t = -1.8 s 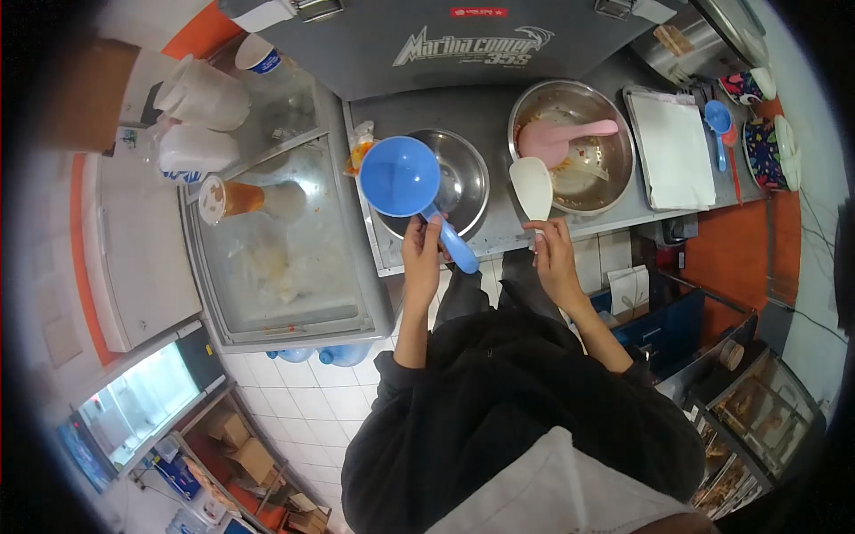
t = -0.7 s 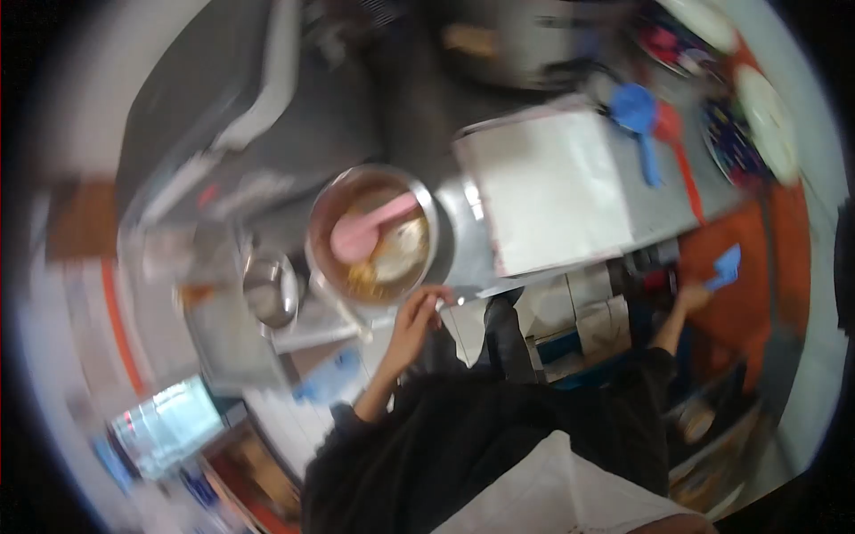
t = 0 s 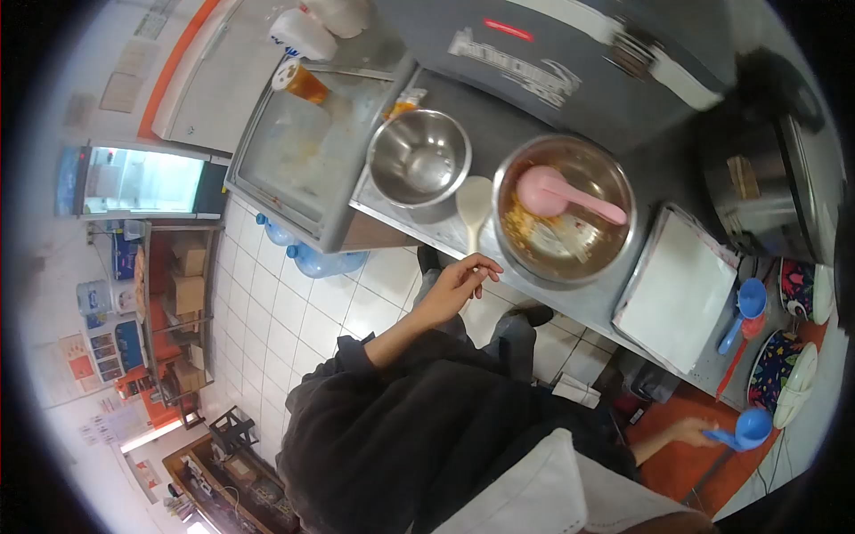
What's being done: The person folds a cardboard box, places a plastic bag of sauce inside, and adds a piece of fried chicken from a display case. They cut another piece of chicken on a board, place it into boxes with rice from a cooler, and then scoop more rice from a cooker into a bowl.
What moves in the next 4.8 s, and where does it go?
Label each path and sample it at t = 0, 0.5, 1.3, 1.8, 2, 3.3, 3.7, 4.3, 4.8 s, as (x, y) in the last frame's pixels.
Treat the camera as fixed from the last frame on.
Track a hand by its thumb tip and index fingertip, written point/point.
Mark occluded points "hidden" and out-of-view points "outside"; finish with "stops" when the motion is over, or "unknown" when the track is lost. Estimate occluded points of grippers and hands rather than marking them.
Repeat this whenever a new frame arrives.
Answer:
blue plastic scoop: (748, 430) (468, 97) (459, 113) stops
white paper tissue: hidden hidden hidden hidden hidden (356, 77) (416, 161) (412, 159) (422, 165)
left hand: (487, 267)/(499, 267) (317, 131)/(324, 127) (284, 53)/(283, 48) (279, 56)/(278, 50) (278, 54)/(276, 49) (325, 84)/(336, 74) (391, 123)/(401, 114) (382, 130)/(390, 114) (377, 128)/(383, 111)
right hand: (713, 420)/(715, 435) (492, 122)/(503, 115) (252, 13)/(252, 14) (290, 33)/(291, 33) (295, 36)/(293, 35) (359, 86)/(374, 75) (413, 177)/(414, 159) (406, 172)/(411, 162) (419, 176)/(423, 162)

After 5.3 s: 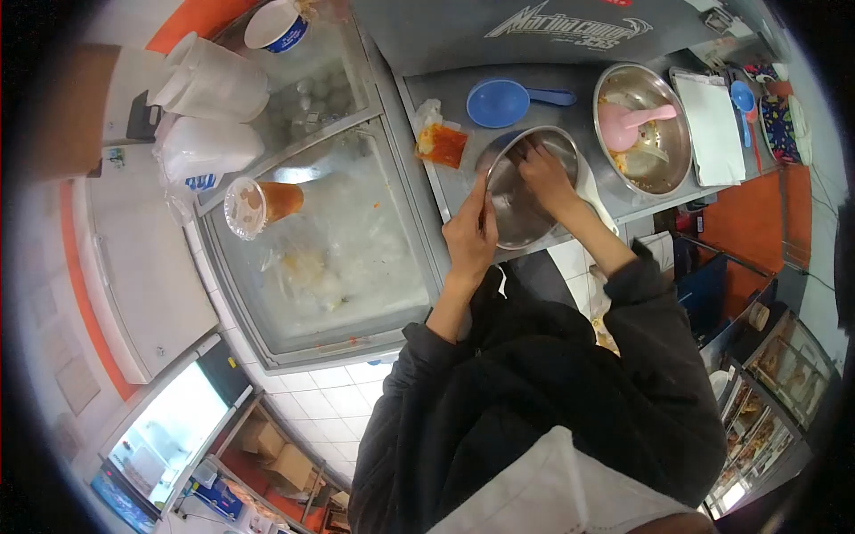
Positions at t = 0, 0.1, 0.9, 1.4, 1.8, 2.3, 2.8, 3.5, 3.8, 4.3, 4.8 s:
clean steel bowl: (529, 187) (528, 192) (622, 268) (730, 248) (739, 240) (719, 236) (737, 205) (736, 132) (711, 125) stops
sauce-stained steel bowl with pink scoop: (641, 129) (641, 129) (641, 129) (641, 129) (641, 129) (641, 129) (641, 129) (644, 130) (588, 136) (642, 130) (642, 130)
white paper tissue: (522, 155) hidden hidden hidden (748, 228) hidden hidden hidden hidden hidden hidden
blue plastic rice scoop: (743, 101) (743, 101) (743, 101) (743, 101) (743, 101) (743, 101) (743, 101) (743, 101) (743, 101) (741, 100) (773, 100)
left hand: (486, 194)/(484, 168) (487, 200)/(485, 175) (565, 249)/(567, 223) (694, 237)/(699, 221) (723, 229)/(726, 218) (708, 230)/(707, 219) (710, 190)/(696, 175) (679, 171)/(685, 176) (620, 202)/(622, 200) (723, 134)/(719, 144) unknown
right hand: (522, 171)/(511, 153) (522, 191)/(514, 173) (576, 226)/(575, 214) (675, 244)/(675, 231) (747, 224)/(749, 221) (712, 208)/(710, 204) (691, 243)/(681, 246) (733, 144)/(726, 131) (703, 130)/(696, 113) (743, 113)/(750, 112) (769, 115)/(771, 109)

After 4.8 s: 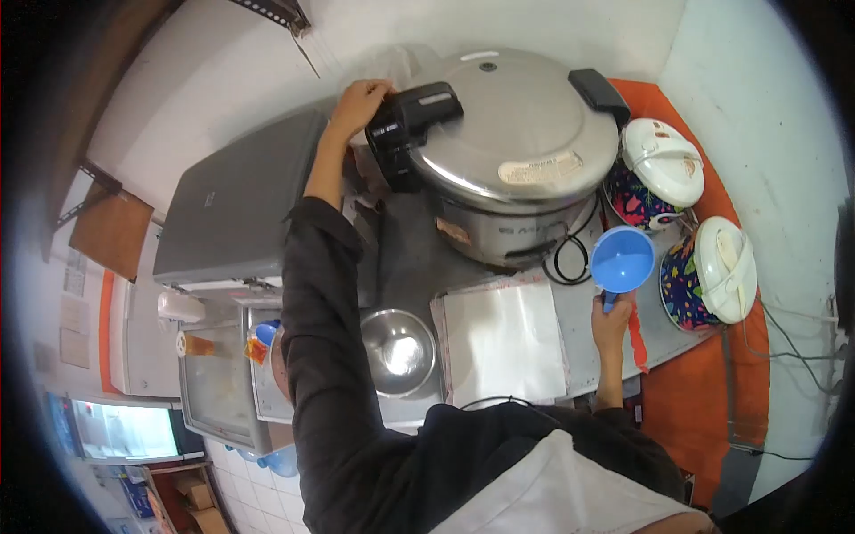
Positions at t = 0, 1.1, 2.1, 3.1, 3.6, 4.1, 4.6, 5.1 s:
blue plastic rice scoop: (621, 263) (752, 82) hidden (563, 181) (515, 217) (476, 187) (462, 191) (481, 133)
rice cooker lid: (514, 123) (610, 33) (615, 74) stops
left hand: (386, 72)/(386, 85) (397, 72)/(395, 71) (404, 142)/(398, 124) (405, 140)/(403, 122) (409, 143)/(403, 130) (408, 149)/(402, 134) (403, 150)/(398, 134) (395, 159)/(386, 144)
right hand: (598, 297)/(604, 284) (684, 66)/(698, 75) (735, 91)/(750, 96) (570, 157)/(566, 160) (543, 204)/(531, 205) (496, 183)/(493, 192) (485, 191)/(478, 187) (511, 157)/(502, 157)

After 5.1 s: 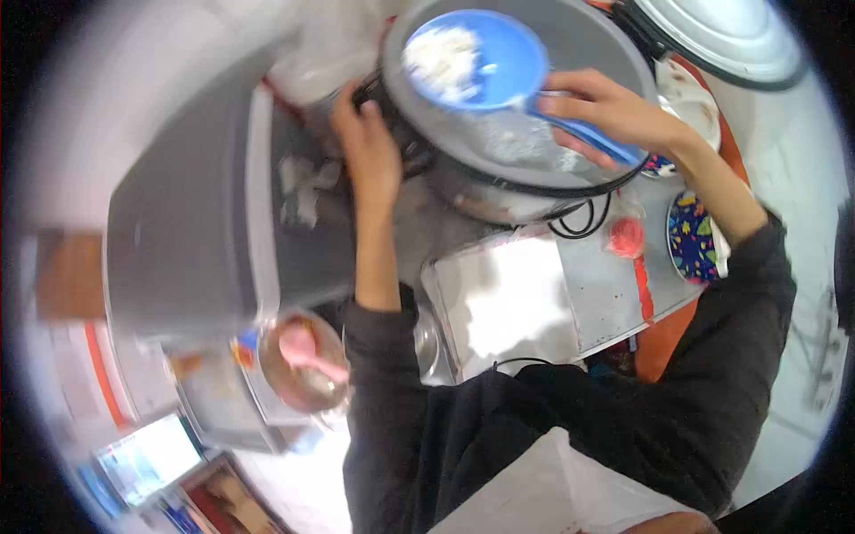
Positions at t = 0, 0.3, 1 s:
blue plastic rice scoop: (488, 67) (417, 301) (386, 307)
left hand: (364, 106)/(350, 86) (299, 359)/(299, 322) (306, 422)/(311, 407)
right hand: (542, 111)/(520, 103) (466, 342)/(447, 321) (424, 327)/(402, 313)

